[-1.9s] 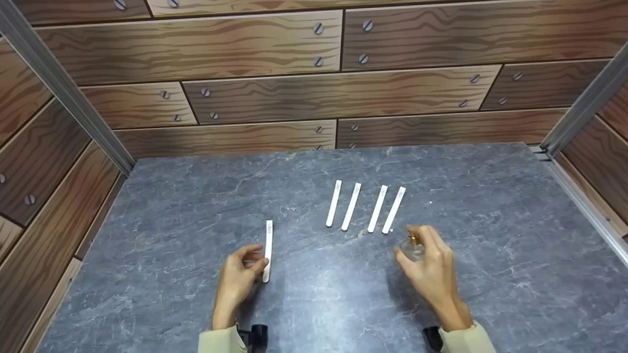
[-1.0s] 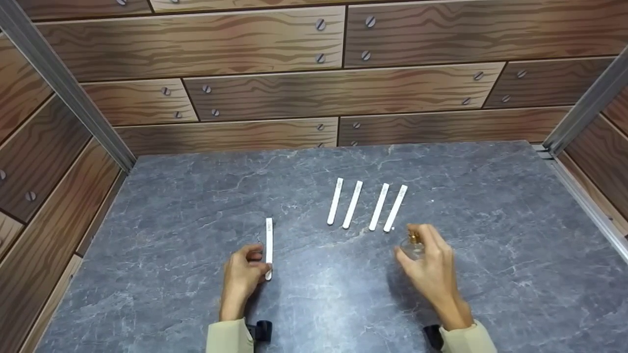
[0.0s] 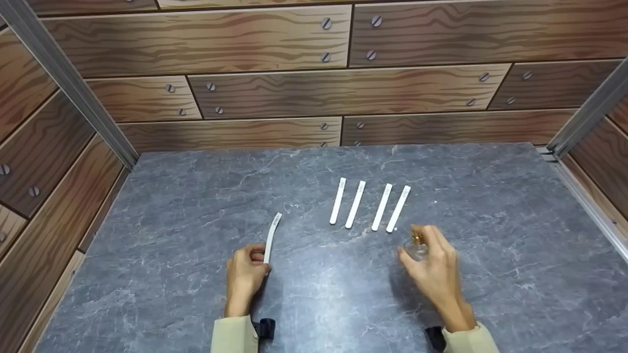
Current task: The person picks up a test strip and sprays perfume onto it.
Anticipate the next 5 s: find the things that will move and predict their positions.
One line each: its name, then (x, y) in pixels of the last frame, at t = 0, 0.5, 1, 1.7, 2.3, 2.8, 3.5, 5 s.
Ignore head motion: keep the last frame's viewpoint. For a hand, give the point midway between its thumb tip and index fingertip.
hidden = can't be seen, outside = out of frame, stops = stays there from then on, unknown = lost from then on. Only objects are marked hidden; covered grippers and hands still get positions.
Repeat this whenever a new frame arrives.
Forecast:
white paper test strip: (270, 242) (283, 239) (295, 241) (317, 236) (331, 240) (343, 242) (355, 245) (359, 247)
left hand: (278, 259) (287, 259) (296, 258) (315, 257) (332, 261) (342, 264) (351, 268) (355, 270)

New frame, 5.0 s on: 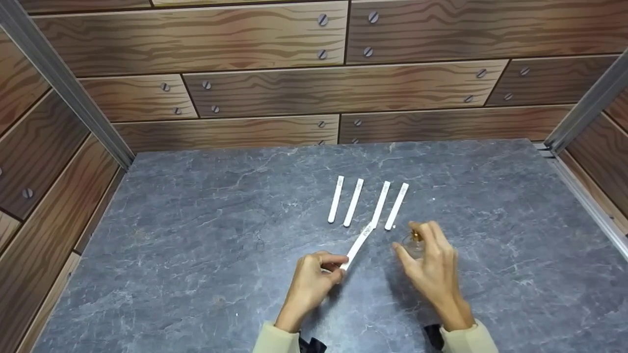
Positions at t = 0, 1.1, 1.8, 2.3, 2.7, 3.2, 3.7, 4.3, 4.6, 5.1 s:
white paper test strip: (357, 245) (357, 246) (357, 245) (347, 239) (326, 216) (314, 205) (313, 201) (315, 202) (312, 201) (316, 197)
left hand: (353, 268) (353, 270) (353, 269) (343, 265) (328, 245) (320, 230) (321, 226) (324, 225) (322, 221) (318, 220)

